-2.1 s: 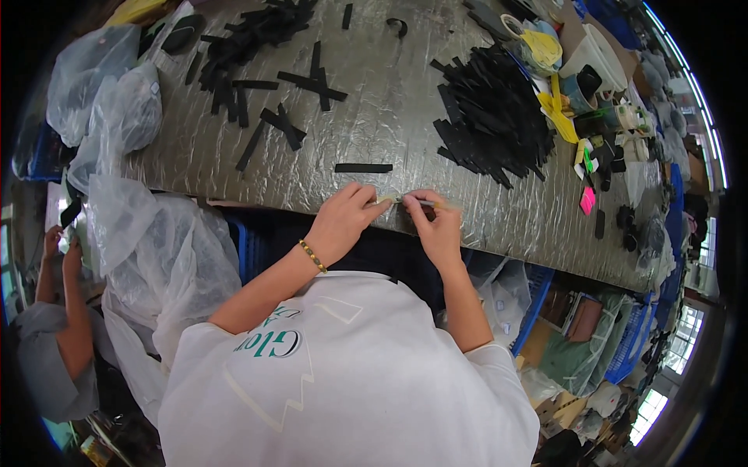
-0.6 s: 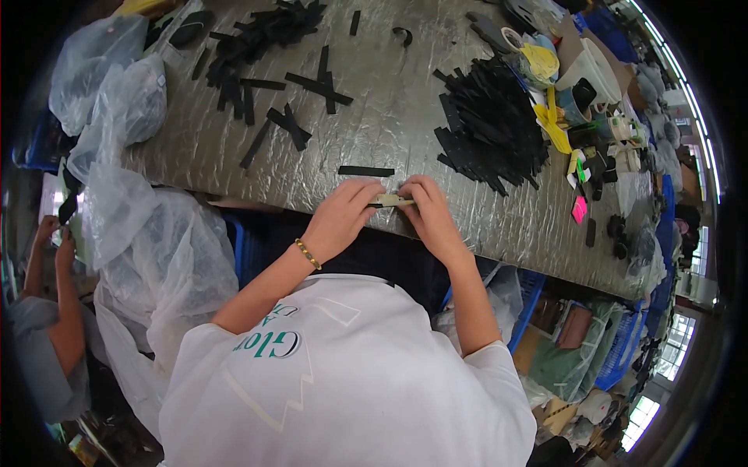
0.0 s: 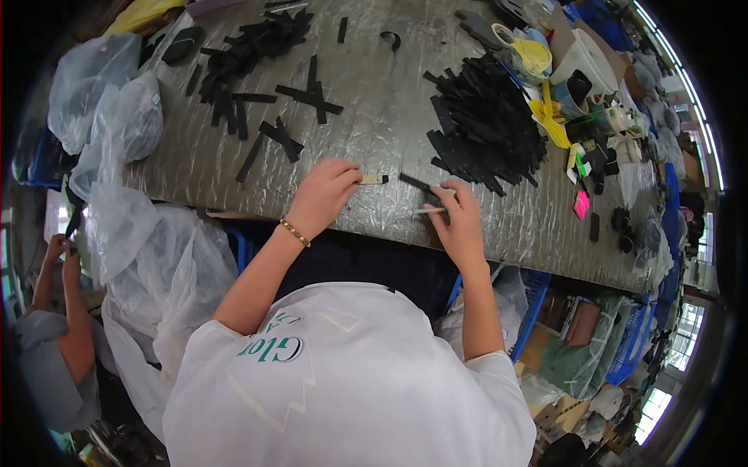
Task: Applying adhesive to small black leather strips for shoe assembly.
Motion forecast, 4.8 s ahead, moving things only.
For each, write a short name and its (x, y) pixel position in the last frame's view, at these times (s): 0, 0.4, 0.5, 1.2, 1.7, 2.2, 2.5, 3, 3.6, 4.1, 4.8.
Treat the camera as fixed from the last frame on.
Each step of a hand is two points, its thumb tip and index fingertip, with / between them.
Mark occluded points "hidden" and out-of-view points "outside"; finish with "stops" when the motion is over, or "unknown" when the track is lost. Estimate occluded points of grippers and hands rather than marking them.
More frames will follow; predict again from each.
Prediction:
pale yellow strip template: (369, 180) (373, 184) (372, 184) (379, 186) (379, 185) (378, 184) (376, 185) (370, 185) (358, 173) (255, 157) (357, 185)
thin pen-like applicator: (431, 210) (397, 189) (397, 193) (398, 192) (419, 185) (418, 185) (414, 187) (392, 186) (382, 174) (326, 177) (394, 204)
black leather strip: (418, 184) (447, 175) (447, 175) (447, 175) (447, 175) (447, 175) (447, 175) (447, 175) (447, 175) hidden hidden
black leather strip: (374, 180) (381, 181) (382, 180) (381, 182) (383, 182) (383, 182) (378, 184) (369, 186) (358, 180) (328, 169) (448, 177)
black leather strip: (286, 139) (286, 139) (286, 139) (286, 139) (286, 139) (286, 139) (286, 139) (286, 139) (286, 139) (286, 139) (362, 190)
left hand: (354, 185)/(358, 178) (355, 197)/(366, 188) (354, 199)/(366, 189) (361, 200)/(378, 188) (363, 200)/(381, 188) (366, 202)/(380, 190) (362, 193)/(380, 169) (360, 191)/(375, 156) (339, 188)/(338, 177) (248, 177)/(242, 171) (340, 198)/(340, 189)
right hand: (424, 212)/(430, 192) (387, 198)/(393, 182) (389, 199)/(397, 188) (394, 193)/(398, 189) (400, 180)/(400, 184) (398, 183)/(399, 184) (390, 187)/(391, 188) (384, 185)/(385, 183) (382, 186)/(382, 168) (331, 174)/(339, 160) (391, 202)/(394, 181)

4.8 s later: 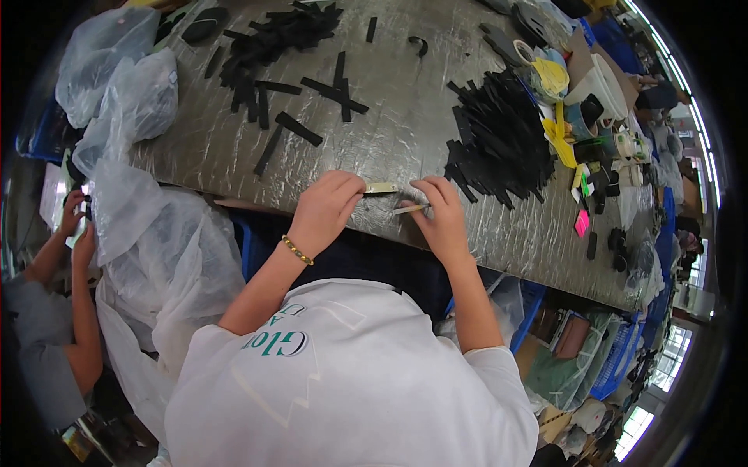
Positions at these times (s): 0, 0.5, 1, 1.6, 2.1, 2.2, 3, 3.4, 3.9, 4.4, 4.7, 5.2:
pale yellow strip template: (376, 187) (381, 191) (385, 190) (388, 195) (388, 198) (389, 196) (390, 193) (389, 192) (382, 194) (388, 186) (344, 165) (302, 154)
thin pen-like applicator: (409, 209) (396, 203) (393, 204) (402, 206) (420, 200) (458, 193) (431, 198) (429, 202) (403, 199) (407, 189) (387, 211) (361, 116)
black leather strip: (381, 193) (388, 193) (391, 191) (399, 195) (395, 199) (394, 197) (400, 195) (393, 196) (384, 197) (381, 193) (371, 191) hidden
left hand: (358, 198)/(359, 190) (368, 204)/(375, 194) (365, 203)/(381, 189) (371, 209)/(381, 200) (375, 209)/(387, 201) (373, 210)/(389, 200) (374, 208)/(392, 199) (368, 204)/(393, 185) (366, 200)/(393, 168) (370, 193)/(379, 175) (328, 177)/(329, 166) (290, 171)/(286, 163)
right hand: (406, 207)/(412, 186) (393, 205)/(393, 186) (394, 203)/(395, 187) (399, 208)/(406, 202) (417, 199)/(418, 198) (438, 191)/(433, 194) (410, 193)/(409, 195) (403, 197)/(402, 198) (396, 197)/(395, 191) (405, 196)/(405, 181) (387, 209)/(388, 190) (368, 125)/(376, 115)

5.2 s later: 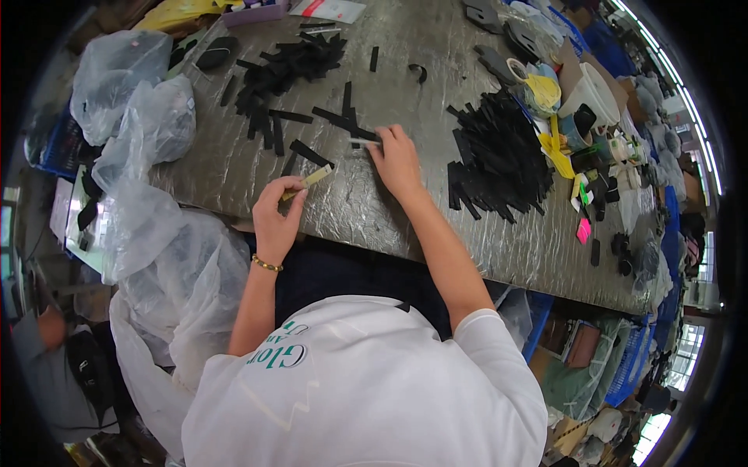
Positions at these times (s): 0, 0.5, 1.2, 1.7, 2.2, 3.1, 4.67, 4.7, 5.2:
pale yellow strip template: (312, 179) (373, 201) (383, 212) (387, 214) (392, 218) (394, 216) (389, 206) (387, 207) (318, 170)
thin pen-like applicator: (365, 141) (418, 197) (400, 227) (405, 223) (405, 228) (428, 218) (408, 208) (405, 210) (381, 229)
black leather strip: (360, 133) (380, 214) (391, 212) (399, 212) (402, 219) (404, 216) (385, 198) (382, 198) (377, 195)
left hand: (301, 195)/(298, 187) (356, 211)/(355, 204) (371, 226)/(377, 216) (369, 229)/(379, 219) (377, 231)/(391, 220) (382, 232)/(395, 222) (372, 217)/(378, 201) (370, 218)/(374, 204) (308, 188)/(306, 179)
right hand: (372, 150)/(378, 140) (407, 214)/(414, 193) (399, 228)/(399, 209) (402, 227)/(405, 213) (402, 229)/(408, 219) (410, 216)/(410, 216) (407, 217)/(406, 202) (405, 217)/(404, 201) (391, 222)/(393, 203)

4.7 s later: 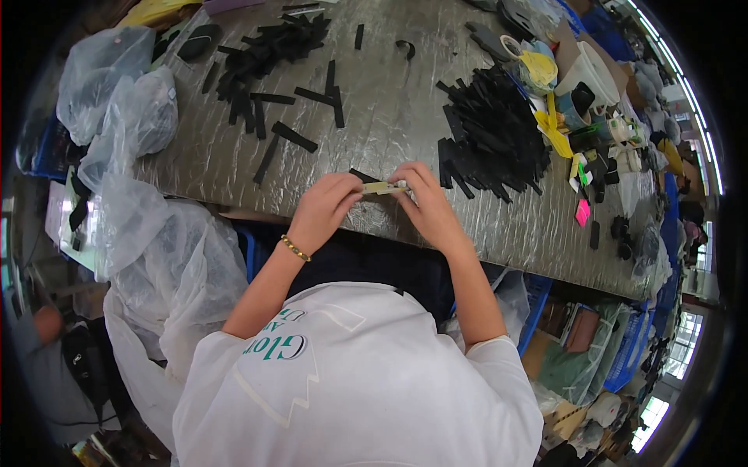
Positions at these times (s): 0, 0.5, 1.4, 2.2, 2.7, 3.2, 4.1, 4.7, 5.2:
pale yellow strip template: (375, 188) (302, 152) (360, 182) (389, 192) (392, 193) (389, 193) (385, 191) (390, 192) (368, 174)
thin pen-like applicator: (395, 190) (370, 210) (409, 197) (406, 206) (410, 203) (433, 195) (422, 197) (406, 190) (393, 186)
black leather strip: (369, 179) (363, 174) (432, 152) stops
black leather strip: (314, 96) (314, 96) (376, 185) (403, 192) (403, 193) (402, 193) (391, 192) (392, 193) (373, 187)
left hand: (358, 199)/(361, 185) (292, 171)/(290, 162) (345, 195)/(346, 186) (368, 206)/(379, 197) (371, 207)/(387, 196) (376, 209)/(393, 198) (377, 199)/(394, 174) (378, 198)/(390, 172) (350, 187)/(348, 177)
right hand: (395, 198)/(393, 181) (381, 203)/(382, 183) (407, 200)/(408, 178) (400, 206)/(408, 198) (407, 202)/(412, 197) (415, 190)/(414, 195) (399, 194)/(399, 197) (407, 195)/(407, 186) (393, 195)/(394, 180)

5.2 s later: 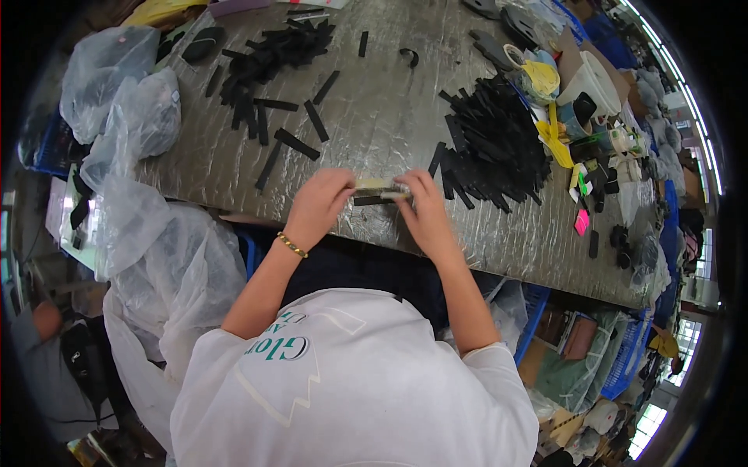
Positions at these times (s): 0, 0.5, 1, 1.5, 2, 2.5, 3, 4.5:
pale yellow strip template: (369, 183) (294, 156) (348, 182) (387, 200) stops
thin pen-like applicator: (394, 195) (327, 148) (397, 193) (398, 203) (407, 213) (466, 201) (432, 207) (402, 205)
black leather strip: (374, 196) (435, 159) stops
black leather strip: (316, 120) (316, 120) (373, 197) (393, 200) (404, 201) (404, 202) stops
left hand: (351, 196)/(349, 186) (282, 175)/(277, 169) (332, 192)/(330, 183) (374, 211)/(378, 202) (371, 215)/(382, 206) (376, 217)/(392, 207) (379, 219)/(394, 208) (381, 206)/(388, 191)
right hand: (393, 204)/(395, 189) (335, 152)/(344, 142) (394, 205)/(398, 192) (395, 213)/(399, 197) (403, 217)/(408, 207) (446, 194)/(440, 195) (411, 202)/(411, 205) (406, 209)/(405, 197)

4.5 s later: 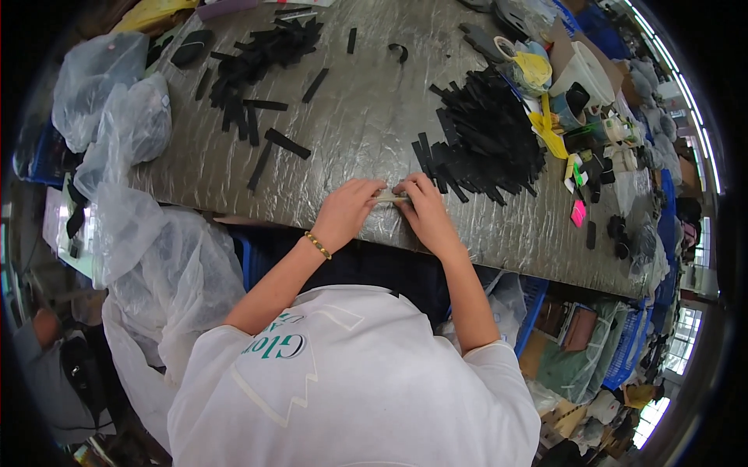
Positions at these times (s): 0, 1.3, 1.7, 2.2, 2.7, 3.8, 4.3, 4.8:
pale yellow strip template: (385, 196) (269, 138) (285, 144) (369, 193) (377, 202) (379, 203) (379, 202) (371, 203)
thin pen-like applicator: (395, 200) (296, 129) (333, 189) (421, 205) (393, 213) (422, 206) (419, 205) (398, 205)
black leather strip: (288, 144) (310, 148) (353, 202) (385, 204) (393, 201) (390, 199) (389, 200) (373, 202)
left hand: (374, 202)/(381, 186) (258, 149)/(253, 148) (277, 157)/(275, 150) (352, 203)/(354, 195) (359, 213)/(367, 206) (360, 218)/(378, 207) (361, 216)/(381, 207) (365, 208)/(376, 182)
right hand: (399, 204)/(398, 191) (305, 141)/(314, 131) (345, 195)/(350, 186) (416, 210)/(423, 192) (387, 215)/(394, 203) (401, 203)/(401, 205) (400, 202)/(401, 201) (380, 205)/(381, 203)

